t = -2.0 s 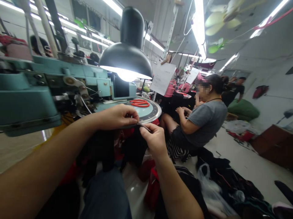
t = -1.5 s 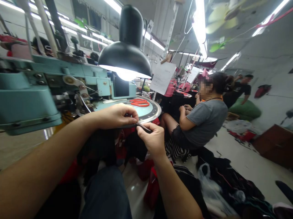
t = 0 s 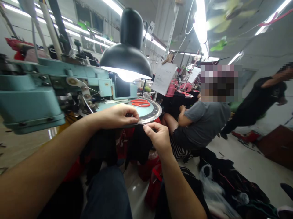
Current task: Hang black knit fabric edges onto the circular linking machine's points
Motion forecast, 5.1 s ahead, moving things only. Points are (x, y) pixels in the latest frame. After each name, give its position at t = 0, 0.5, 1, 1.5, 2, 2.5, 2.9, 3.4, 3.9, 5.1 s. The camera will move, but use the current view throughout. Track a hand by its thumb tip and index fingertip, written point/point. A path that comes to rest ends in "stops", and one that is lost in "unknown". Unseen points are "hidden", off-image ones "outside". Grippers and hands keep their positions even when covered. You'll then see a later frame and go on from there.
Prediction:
black knit fabric panel: (138, 144) (138, 143) (145, 145) (140, 152) (142, 147) (139, 141) (137, 149) (137, 142) (131, 149) (133, 145)
left hand: (140, 122)/(136, 123) (138, 121)/(134, 122) (132, 122)/(130, 123) (133, 122)/(130, 123) (129, 121)/(128, 122) (135, 123)/(133, 122) (133, 123)/(135, 123) (130, 123)/(126, 125) (129, 122)/(126, 122) (128, 125)/(127, 124)
right hand: (144, 126)/(142, 129) (149, 125)/(148, 126) (158, 130)/(153, 131) (145, 128)/(143, 131) (155, 125)/(154, 126) (149, 129)/(147, 131) (148, 130)/(145, 125) (151, 129)/(151, 128) (138, 128)/(140, 141) (142, 128)/(140, 129)

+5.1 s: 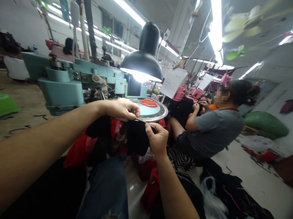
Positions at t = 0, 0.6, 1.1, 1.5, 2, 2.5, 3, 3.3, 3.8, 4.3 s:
left hand: (136, 120)/(135, 119) (136, 118)/(133, 118) (136, 121)/(131, 119) (138, 118)/(134, 119) (137, 118)/(134, 118) (138, 118)/(133, 119) (137, 118)/(134, 118) (134, 116)/(131, 117) (143, 119)/(140, 119) (141, 118)/(137, 119)
right hand: (147, 125)/(146, 125) (149, 124)/(147, 124) (152, 130)/(151, 128) (144, 124)/(142, 133) (145, 125)/(146, 129) (148, 126)/(147, 126) (146, 124)/(145, 128) (154, 123)/(154, 123) (156, 128)/(156, 127) (149, 124)/(146, 123)

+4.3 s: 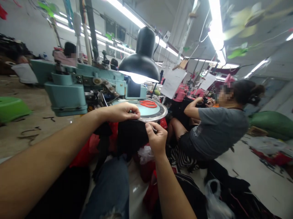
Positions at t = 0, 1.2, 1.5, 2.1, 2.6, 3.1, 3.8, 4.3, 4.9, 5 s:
black knit fabric panel: (133, 138) (129, 136) (129, 137) (129, 137) (125, 137) (123, 139) (123, 138) stops

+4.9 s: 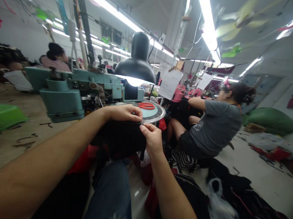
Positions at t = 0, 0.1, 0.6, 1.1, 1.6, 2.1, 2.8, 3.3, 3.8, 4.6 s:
left hand: (141, 121)/(138, 122) (141, 121)/(138, 122) (142, 121)/(138, 122) (144, 121)/(139, 122) (144, 122)/(138, 122) (144, 123)/(143, 126) (144, 121)/(139, 122) stops
right hand: (140, 126)/(140, 125) (140, 126)/(141, 125) (142, 125)/(141, 125) (142, 125)/(141, 123) (142, 125)/(141, 124) (144, 123)/(141, 127) (140, 125)/(140, 126) (145, 120)/(142, 126) (140, 125)/(140, 125) (141, 125)/(141, 125)

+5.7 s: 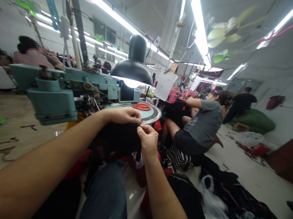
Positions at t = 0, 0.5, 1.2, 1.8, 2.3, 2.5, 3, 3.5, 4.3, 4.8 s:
black knit fabric panel: (118, 141) (118, 142) (118, 141) (118, 142) (116, 141) (112, 139) stops
black knit fabric panel: hidden hidden hidden hidden hidden (176, 190) (172, 190) (157, 183) (148, 138) (143, 141)
thin gray waste yarn strip: hidden hidden hidden hidden hidden hidden hidden (156, 156) (145, 124) (143, 126)
left hand: (141, 123)/(137, 124) (141, 123)/(137, 123) (142, 123)/(137, 123) (141, 122)/(137, 123) (138, 122)/(135, 122) (136, 120)/(132, 121) (124, 149)/(128, 148) (149, 156)/(143, 161) (143, 123)/(140, 124) (141, 125)/(139, 126)
right hand: (138, 127)/(138, 127) (137, 127)/(137, 127) (139, 126)/(138, 126) (138, 126)/(138, 127) (138, 127)/(137, 128) (162, 149)/(160, 148) (184, 190)/(181, 185) (172, 162)/(169, 164) (147, 126)/(145, 125) (147, 128)/(145, 127)

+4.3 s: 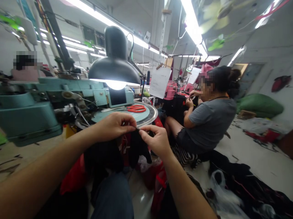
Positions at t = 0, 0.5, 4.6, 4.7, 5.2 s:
black knit fabric panel: (140, 148) (133, 153) outside outside outside
thin gray waste yarn strip: (138, 129) (136, 132) hidden outside hidden
right hand: (141, 132)/(138, 131) (140, 134)/(139, 133) (102, 218)/outside outside (105, 212)/(96, 216)

